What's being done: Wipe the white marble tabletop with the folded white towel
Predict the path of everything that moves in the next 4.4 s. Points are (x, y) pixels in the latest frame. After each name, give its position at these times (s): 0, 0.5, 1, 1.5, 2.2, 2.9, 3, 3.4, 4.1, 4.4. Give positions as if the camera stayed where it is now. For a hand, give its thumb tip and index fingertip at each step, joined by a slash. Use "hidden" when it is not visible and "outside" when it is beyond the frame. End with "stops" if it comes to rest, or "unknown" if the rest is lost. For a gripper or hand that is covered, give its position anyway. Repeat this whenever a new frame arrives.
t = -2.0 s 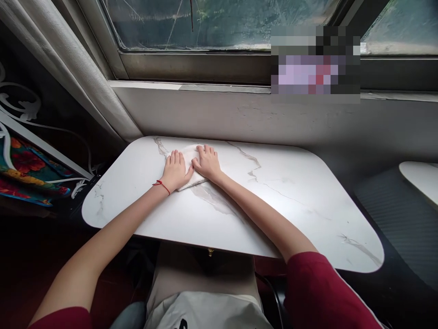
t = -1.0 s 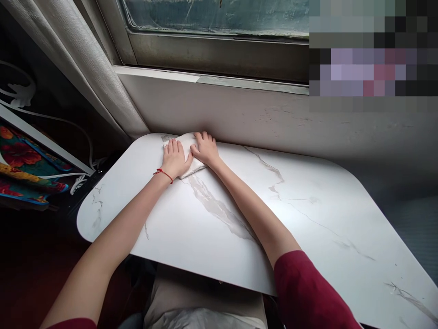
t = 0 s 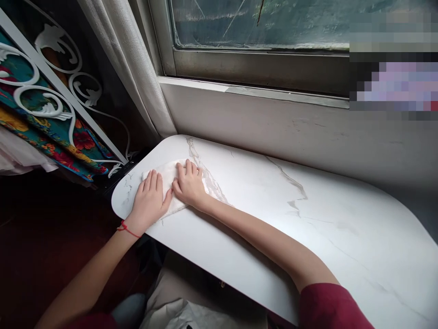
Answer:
folded white towel: (171, 188) (146, 199) (157, 182) (187, 155) (196, 151) (189, 173) (185, 180) (180, 229) (196, 202) (215, 176)
left hand: (169, 190)/(162, 173) (145, 190)/(138, 180) (160, 172)/(158, 158) (187, 148)/(187, 138) (199, 143)/(197, 134) (193, 168)/(199, 154) (188, 175)/(194, 158) (185, 222)/(189, 192) (205, 202)/(208, 177) (224, 176)/(223, 158)
right hand: (175, 178)/(178, 164) (150, 210)/(152, 186) (157, 198)/(162, 175) (187, 167)/(189, 151) (200, 160)/(201, 148) (188, 169)/(185, 161) (182, 178)/(179, 165) (177, 251)/(170, 213) (188, 214)/(188, 185) (214, 183)/(210, 164)

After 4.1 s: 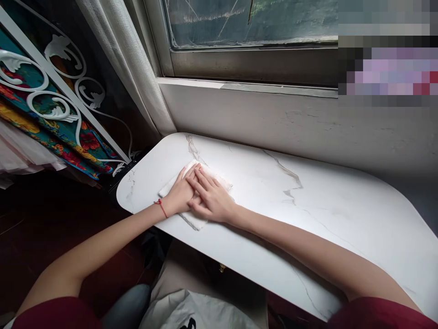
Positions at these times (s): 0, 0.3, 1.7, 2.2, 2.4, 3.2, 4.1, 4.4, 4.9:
folded white towel: (195, 194) (213, 170) (231, 159) (248, 213) (253, 230) (291, 171) (292, 169) (298, 176) (315, 226)
left hand: (204, 194)/(206, 170) (221, 170)/(221, 152) (236, 160)/(237, 143) (254, 222)/(264, 197) (259, 230)/(272, 211) (301, 170)/(304, 158) (300, 172)/(305, 159) (304, 180)/(313, 167) (319, 226)/(337, 211)
right hand: (187, 204)/(187, 178) (211, 176)/(207, 158) (231, 163)/(229, 150) (238, 221)/(246, 197) (241, 227)/(249, 206) (294, 168)/(291, 155) (293, 171)/(293, 158) (297, 179)/(300, 164) (311, 232)/(317, 207)

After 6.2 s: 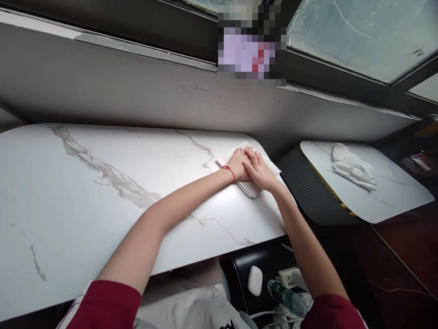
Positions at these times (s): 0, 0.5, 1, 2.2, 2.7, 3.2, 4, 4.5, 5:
folded white towel: (248, 169) (238, 149) (238, 149) (265, 182) (284, 221) (254, 183) (222, 149) (221, 151) (228, 189)
left hand: (258, 173)/(258, 156) (243, 144)/(244, 136) (244, 144)/(244, 136) (271, 184)/(280, 170) (286, 232)/(310, 221) (255, 179)/(262, 171) (224, 148)/(230, 137) (222, 150)/(226, 141) (226, 187)/(235, 175)
right hand: (242, 162)/(243, 151) (239, 138)/(233, 132) (240, 141)/(238, 133) (258, 166)/(246, 160) (280, 206)/(270, 192) (250, 165)/(240, 160) (221, 130)/(216, 130) (218, 133)/(211, 133) (220, 170)/(212, 165)

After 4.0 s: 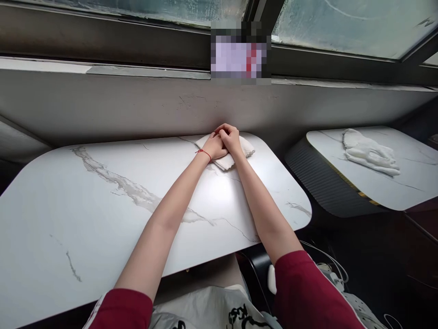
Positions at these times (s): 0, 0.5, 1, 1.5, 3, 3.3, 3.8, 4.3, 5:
folded white towel: (225, 150) (224, 152) (235, 188) (243, 231) (192, 157) (191, 161) (206, 205) (198, 230) (169, 167)
left hand: (226, 149)/(231, 137) (225, 152)/(228, 142) (233, 187)/(240, 174) (250, 240)/(263, 217) (193, 154)/(197, 145) (192, 162)/(198, 147) (212, 208)/(217, 189) (206, 234)/(216, 218) (171, 172)/(178, 151)
right hand: (221, 132)/(216, 133) (219, 136)/(213, 137) (224, 171)/(216, 167) (228, 217)/(218, 205) (181, 140)/(176, 142) (182, 147)/(178, 147) (198, 193)/(191, 189) (183, 221)/(174, 211) (153, 157)/(150, 155)

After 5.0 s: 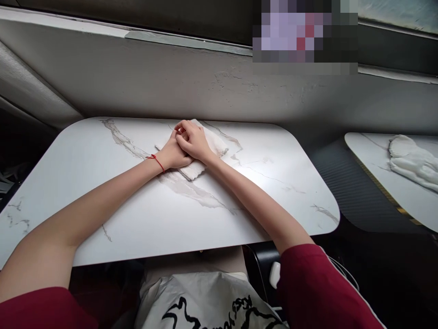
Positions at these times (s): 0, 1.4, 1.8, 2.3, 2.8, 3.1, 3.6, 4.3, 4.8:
folded white towel: (192, 149) (171, 200) (162, 229) (153, 232) (139, 192) (144, 155) (143, 139) (138, 136) (105, 175)
left hand: (193, 155)/(203, 133) (175, 204)/(177, 192) (169, 230)/(170, 209) (163, 231)/(162, 210) (144, 196)/(148, 184) (148, 160)/(155, 146) (145, 141)/(151, 131) (141, 137)/(147, 125) (109, 181)/(116, 167)
right hand: (178, 136)/(175, 134) (154, 195)/(146, 195) (138, 235)/(134, 234) (130, 244)/(127, 236) (122, 193)/(112, 190) (135, 151)/(127, 150) (132, 131)/(126, 131) (127, 128)/(122, 129) (82, 173)/(82, 171)

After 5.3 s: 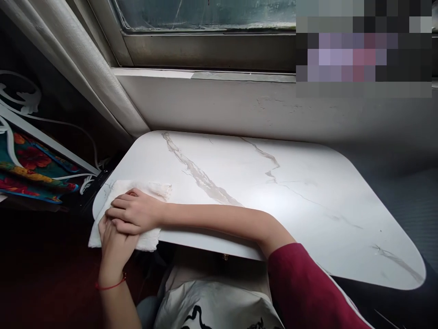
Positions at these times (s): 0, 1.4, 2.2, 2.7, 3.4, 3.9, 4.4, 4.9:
folded white towel: (131, 215) (152, 150) (163, 141) (163, 140) (165, 145) (169, 177) (172, 209) (199, 149)
left hand: (135, 220)/(138, 203) (155, 151)/(159, 142) (164, 138)/(166, 133) (164, 138)/(167, 133) (167, 146)/(172, 138) (171, 181)/(177, 172) (176, 214)/(186, 200) (201, 154)/(205, 145)
right hand: (107, 227)/(111, 219) (144, 143)/(141, 144) (154, 130)/(150, 132) (154, 131)/(151, 132) (159, 137)/(156, 139) (160, 174)/(157, 171) (160, 213)/(160, 205) (193, 145)/(188, 143)

